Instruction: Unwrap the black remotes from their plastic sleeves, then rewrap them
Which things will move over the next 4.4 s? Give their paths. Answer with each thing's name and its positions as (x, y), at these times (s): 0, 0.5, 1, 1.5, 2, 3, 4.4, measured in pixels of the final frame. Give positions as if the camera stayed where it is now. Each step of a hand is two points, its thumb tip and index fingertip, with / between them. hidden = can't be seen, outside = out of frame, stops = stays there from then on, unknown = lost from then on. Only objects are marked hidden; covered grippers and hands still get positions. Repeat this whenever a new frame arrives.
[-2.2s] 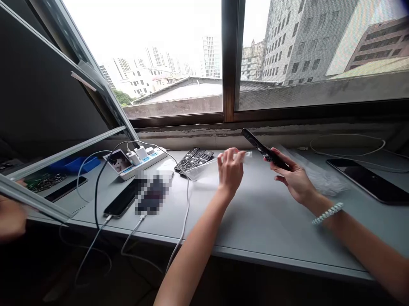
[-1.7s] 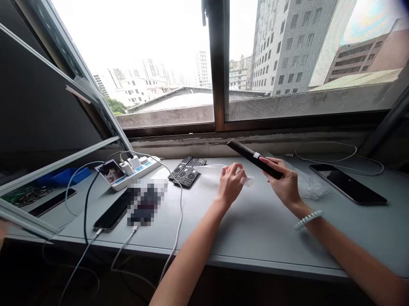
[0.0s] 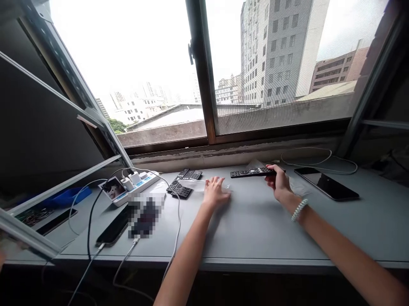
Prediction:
black remote control: (253, 173) (255, 178) (256, 179) (257, 180) (241, 187) (246, 175) (233, 191)
clear plastic sleeve: (208, 189) (206, 189) (211, 191) (214, 193) (214, 194) (228, 183) (235, 190)
left hand: (228, 192)/(226, 181) (229, 185)/(231, 183) (236, 191)/(236, 187) (242, 194)/(237, 188) (241, 189)/(236, 184) (236, 185)/(232, 176) (248, 197)/(246, 179)

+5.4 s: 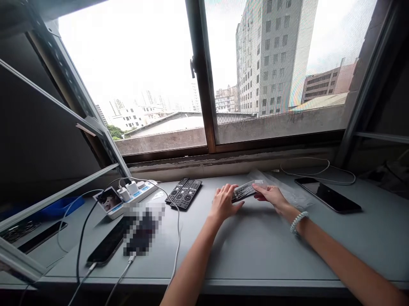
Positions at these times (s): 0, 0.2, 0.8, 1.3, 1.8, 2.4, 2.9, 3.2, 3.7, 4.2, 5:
black remote control: (238, 194) (238, 195) (230, 192) (226, 185) stops
black remote control: (189, 194) (189, 194) (189, 194) (189, 194) (189, 194) (189, 194) (189, 194) (189, 194) (191, 193) (195, 196) (217, 194)
clear plastic sleeve: (241, 192) (242, 193) (235, 189) (231, 183) stops
left hand: (242, 203)/(238, 190) (242, 201)/(237, 198) (244, 204)/(236, 199) (230, 194)/(227, 194) (228, 194)/(220, 192) (230, 192)/(221, 187) (219, 188)/(213, 184) (208, 186)/(200, 183) (201, 192)/(193, 186) (200, 198)/(196, 190) (220, 198)/(220, 182)
right hand: (253, 188)/(254, 190) (254, 188)/(255, 187) (258, 183)/(257, 177) (256, 183)/(255, 181) (265, 177)/(276, 191) (268, 177)/(278, 193) (266, 177)/(278, 192) (263, 175)/(275, 190) (269, 170)/(271, 181) (264, 179)/(267, 183) (265, 183)/(271, 188)

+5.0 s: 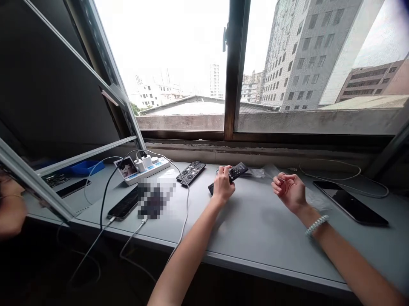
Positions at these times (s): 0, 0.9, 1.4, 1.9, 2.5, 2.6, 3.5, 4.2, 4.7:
black remote control: (228, 178) (228, 178) (225, 176) (245, 181) (273, 169) (278, 165) (264, 165) (258, 171) (271, 164)
clear plastic sleeve: hidden (287, 182) (288, 170) (254, 193) (247, 188) (247, 188) (232, 180) (222, 179) (219, 177)
left hand: (230, 183)/(232, 168) (229, 183)/(233, 169) (227, 180)/(230, 168) (245, 186)/(254, 177) (258, 188)/(263, 182) (265, 197)/(267, 189) (241, 191)/(248, 192) (235, 181)/(240, 184) (236, 180)/(240, 174)
right hand: (282, 176)/(287, 182) (285, 175)/(286, 175) (294, 177)/(286, 172) (272, 176)/(260, 174) (282, 168)/(278, 165) (286, 167)/(284, 163) (274, 175)/(266, 170) (272, 180)/(259, 182) (280, 172)/(289, 160)

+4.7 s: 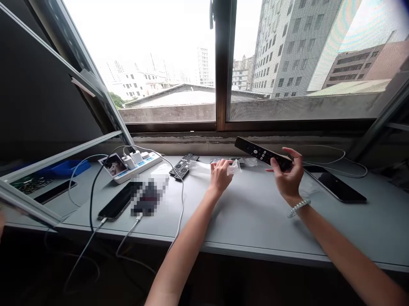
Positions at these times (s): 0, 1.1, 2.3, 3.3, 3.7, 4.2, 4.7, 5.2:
black remote control: (263, 154) hidden (239, 185) (240, 171) (229, 180) (229, 180) (235, 179) (237, 174)
clear plastic sleeve: (213, 169) (215, 175) (217, 189) (227, 176) (229, 180) (230, 179) (234, 180) (241, 174)
left hand: (229, 171)/(233, 165) (241, 182)/(239, 176) (255, 187)/(248, 177) (245, 178)/(243, 166) (248, 182)/(246, 172) (244, 182)/(238, 174) (248, 186)/(241, 176) (245, 182)/(239, 169)

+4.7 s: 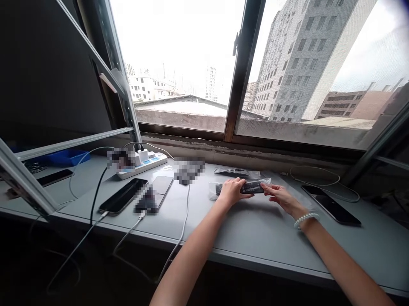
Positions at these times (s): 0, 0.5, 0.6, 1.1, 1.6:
clear plastic sleeve: (240, 188) (247, 182) (246, 183) (248, 184) (244, 182)
left hand: (253, 196)/(246, 185) (250, 192)/(245, 178) (249, 191)/(244, 180) (250, 193)/(247, 182) (261, 192)/(255, 176)
right hand: (260, 184)/(260, 188) (265, 178)/(263, 181) (266, 177)/(265, 183) (262, 182)/(264, 188) (261, 183)/(262, 186)

